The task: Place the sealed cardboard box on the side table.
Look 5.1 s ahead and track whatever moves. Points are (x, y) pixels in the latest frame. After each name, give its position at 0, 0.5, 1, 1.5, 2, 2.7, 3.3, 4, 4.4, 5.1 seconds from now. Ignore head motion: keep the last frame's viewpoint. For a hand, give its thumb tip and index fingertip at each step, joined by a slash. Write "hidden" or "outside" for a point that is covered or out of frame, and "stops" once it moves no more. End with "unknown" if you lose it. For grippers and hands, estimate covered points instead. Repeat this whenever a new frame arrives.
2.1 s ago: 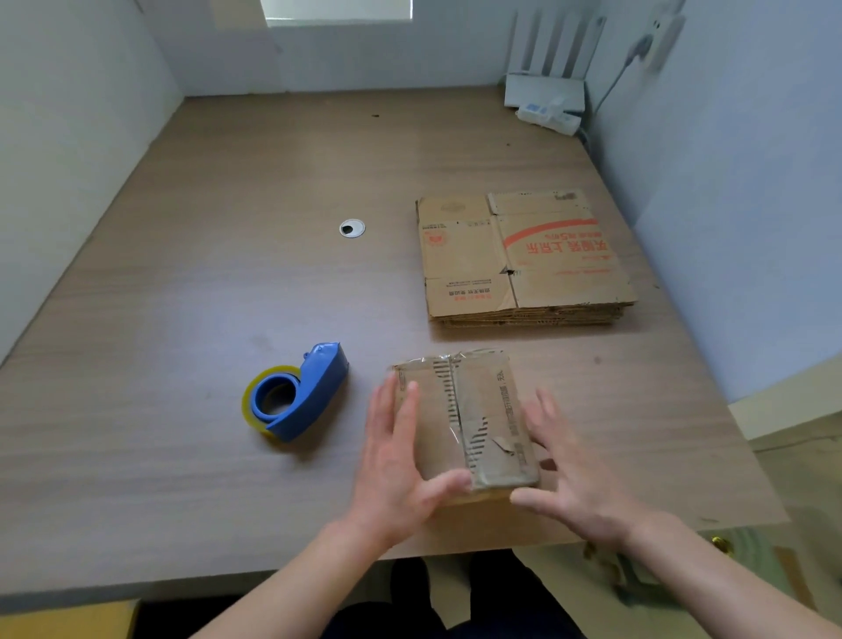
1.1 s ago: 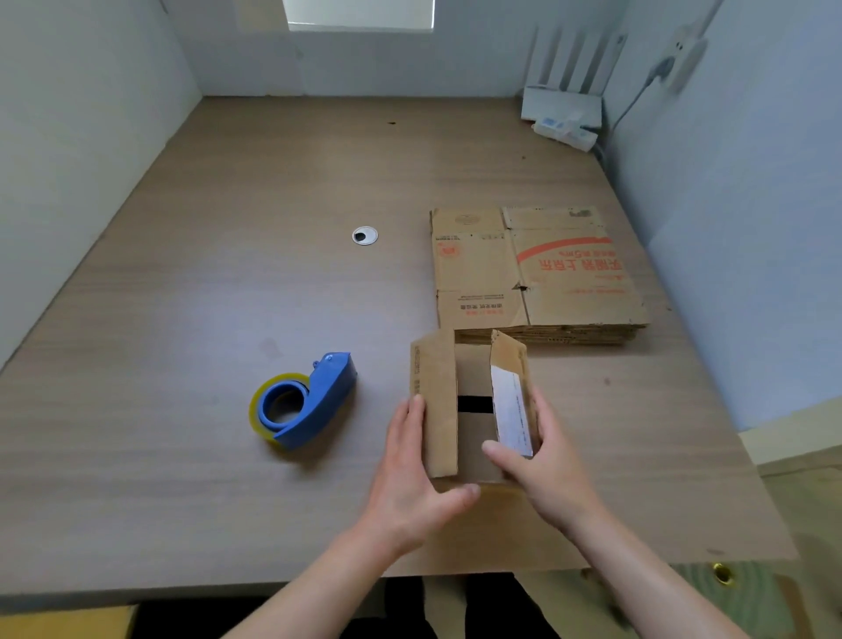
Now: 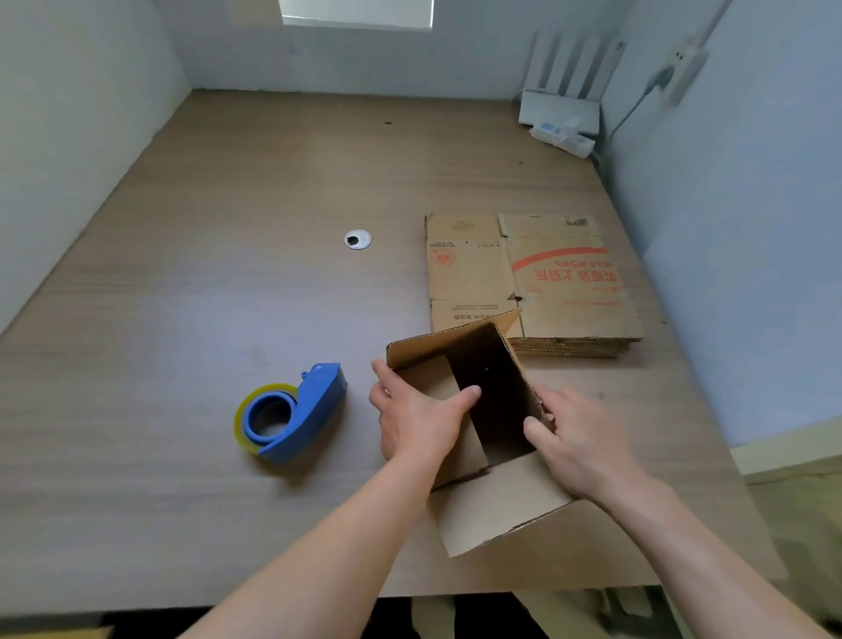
small cardboard box with white label: (476, 428) (483, 432) (460, 422) (467, 426) (495, 462) outside hidden hidden hidden hidden
left hand: (474, 388)/(376, 354) (388, 464)/(404, 402) (400, 419)/(375, 371) (428, 454)/(403, 398) (425, 481)/(394, 437) outside unknown
right hand: (527, 417)/(523, 414) (551, 366)/(552, 378) (589, 407)/(561, 389) (507, 466)/(527, 413) (530, 451)/(523, 399) (405, 605)/(354, 544) outside unknown

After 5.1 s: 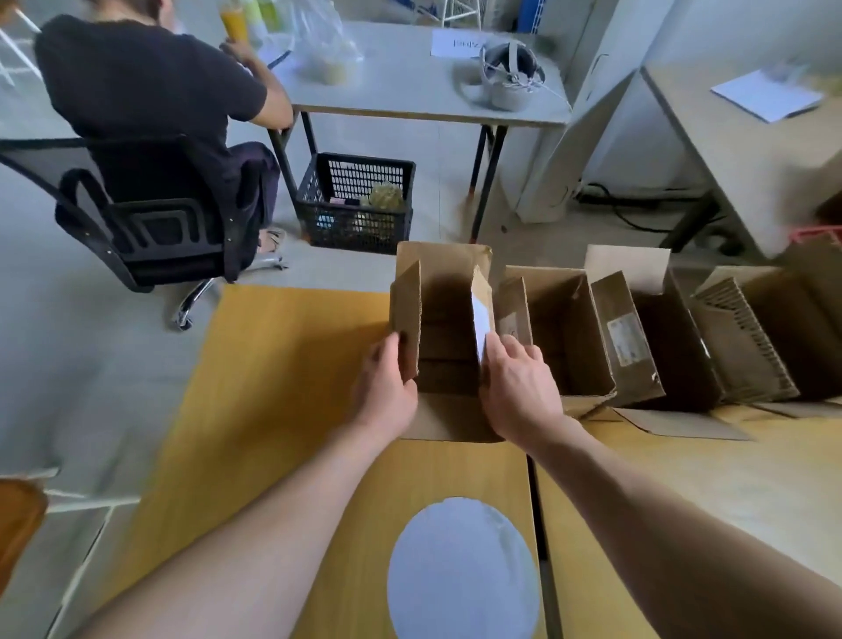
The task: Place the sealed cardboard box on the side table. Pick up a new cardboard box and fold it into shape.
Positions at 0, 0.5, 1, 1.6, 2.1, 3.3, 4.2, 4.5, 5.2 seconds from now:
small cardboard box with white label: (442, 340) (453, 337) (505, 402) hidden hidden hidden hidden hidden hidden
left hand: (406, 378)/(396, 332) (434, 379)/(408, 323) (682, 526)/(664, 446) outside outside outside unknown
right hand: (482, 371)/(489, 332) (484, 385)/(502, 346) (706, 532)/(743, 465) outside outside unknown

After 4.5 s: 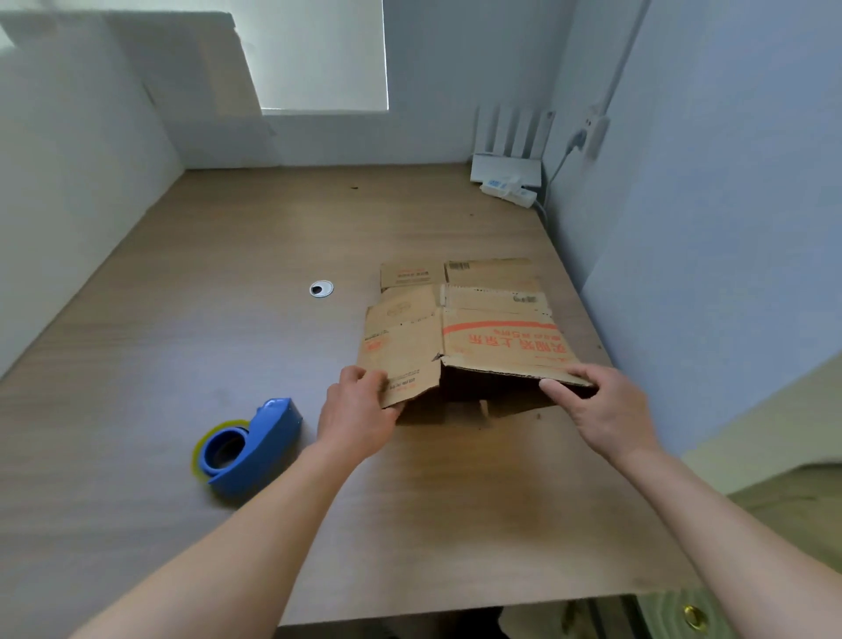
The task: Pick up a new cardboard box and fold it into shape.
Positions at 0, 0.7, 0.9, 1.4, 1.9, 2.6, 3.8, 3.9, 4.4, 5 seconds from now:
cardboard box with red print: (470, 349) (509, 429) (525, 429) (535, 442) (518, 431) (513, 427) (476, 424) (478, 426) (492, 484) (510, 486)
left hand: (401, 396)/(384, 373) (398, 398)/(405, 389) (454, 381)/(432, 375) (484, 420)/(446, 385) (448, 382)/(430, 357) (434, 360)/(437, 348) (424, 455)/(413, 455) (426, 466)/(414, 461) (439, 572)/(426, 546) (469, 512)/(407, 464)
right hand: (541, 382)/(559, 367) (557, 331)/(569, 342) (544, 345)/(566, 311) (562, 346)/(571, 362) (561, 383)/(567, 372) (578, 358)/(552, 368) (535, 449)/(538, 453) (537, 460)/(539, 461) (552, 573)/(560, 555) (549, 501)/(571, 449)

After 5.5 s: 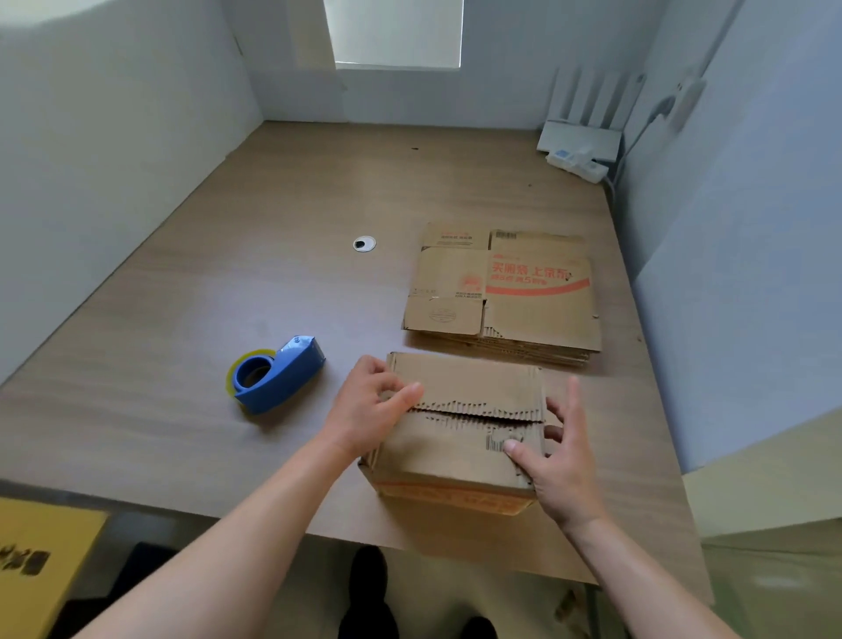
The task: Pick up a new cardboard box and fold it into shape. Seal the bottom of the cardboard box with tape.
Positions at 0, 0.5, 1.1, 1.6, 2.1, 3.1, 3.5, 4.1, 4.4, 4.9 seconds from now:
cardboard box with red print: (458, 431) (407, 396) (400, 393) (401, 395) (405, 400) (414, 398) (413, 396) (403, 394) stops
blue tape dispenser with yellowish tape roll: (275, 375) (275, 375) (273, 369) (292, 316) (376, 365) (378, 357) (382, 361) (340, 358) (377, 364) (379, 362)
left hand: (423, 385)/(412, 396) (372, 375)/(371, 368) (284, 409)/(267, 373) (274, 336)/(264, 329) (330, 365)/(350, 355) (332, 374)/(349, 358) (339, 373)/(354, 359) (362, 346)/(328, 347) (409, 354)/(376, 346) (411, 351)/(379, 345)
right hand: (503, 442)/(568, 374) (459, 373)/(472, 367) (428, 387)/(451, 374) (438, 375)/(448, 381) (455, 365)/(450, 355) (445, 405)/(429, 368) (436, 383)/(432, 381) (487, 364)/(473, 384) (503, 398)/(486, 415) (511, 386)/(490, 410)

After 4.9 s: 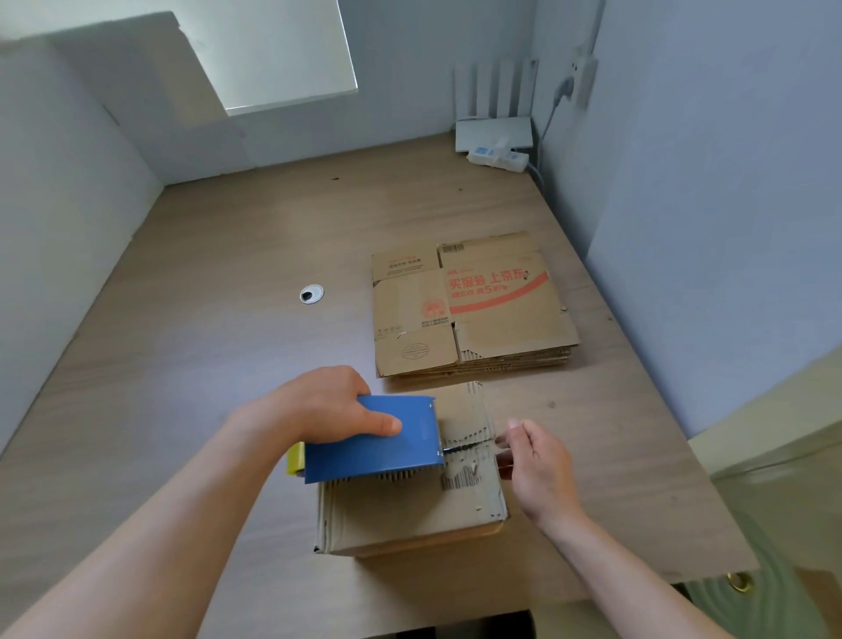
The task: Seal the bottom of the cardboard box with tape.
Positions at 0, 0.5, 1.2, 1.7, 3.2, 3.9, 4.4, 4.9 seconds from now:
cardboard box with red print: (410, 474) (410, 474) (393, 483) (392, 486) (391, 473) (388, 471) (395, 475) (405, 480)
blue tape dispenser with yellowish tape roll: (368, 439) (369, 440) (370, 437) (370, 439) (276, 479) (236, 469) (235, 477) (235, 477)
left hand: (399, 419)/(363, 422) (398, 417)/(364, 424) (398, 421)/(361, 424) (395, 426)/(360, 427) (269, 451)/(237, 454) (244, 452)/(230, 444) (323, 447)/(347, 453) (308, 443)/(323, 475)
right hand: (512, 418)/(498, 449) (514, 421)/(501, 447) (440, 536)/(453, 410) (441, 511)/(456, 415) (439, 497)/(465, 423) (430, 494)/(459, 422) (450, 485)/(458, 414) (471, 436)/(453, 419)

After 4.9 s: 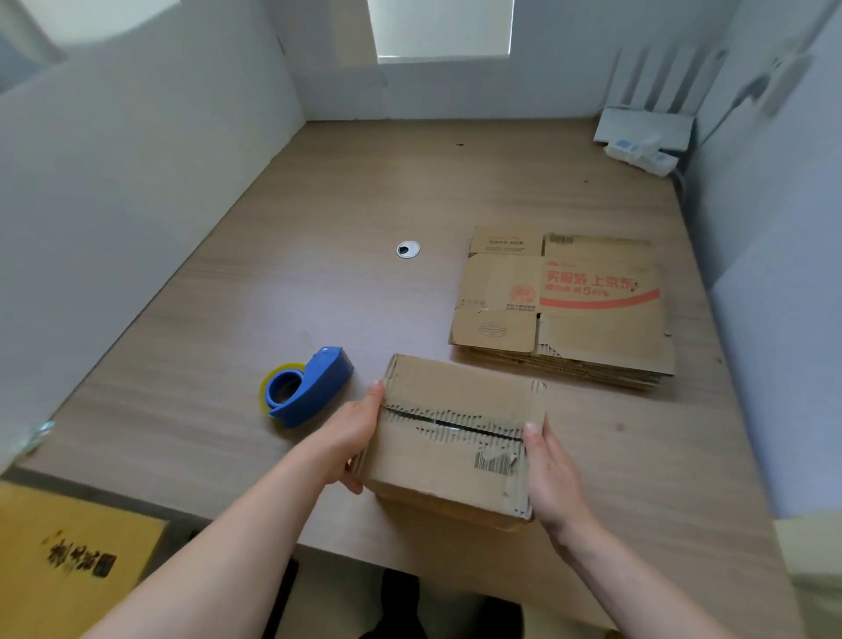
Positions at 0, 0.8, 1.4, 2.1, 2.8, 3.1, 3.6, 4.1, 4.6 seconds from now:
cardboard box with red print: (454, 440) (410, 449) stops
blue tape dispenser with yellowish tape roll: (305, 387) (305, 387) (306, 376) (362, 321) (325, 337) (310, 339) (317, 347) (313, 349) (288, 353)
left hand: (377, 377)/(379, 411) (384, 379)/(357, 332) (298, 398)/(296, 392) (299, 345)/(327, 329) (327, 325)/(303, 334) (312, 325)/(291, 333) (322, 336)/(297, 341) (312, 340)/(291, 345) (293, 346)/(270, 346)
right hand: (531, 423)/(517, 402) (453, 469)/(483, 447) (466, 473)/(508, 445) (428, 338)/(439, 274) (463, 353)/(463, 358) (475, 364)/(474, 373) (470, 361)/(474, 362) (404, 406)/(430, 345) (399, 406)/(425, 346)

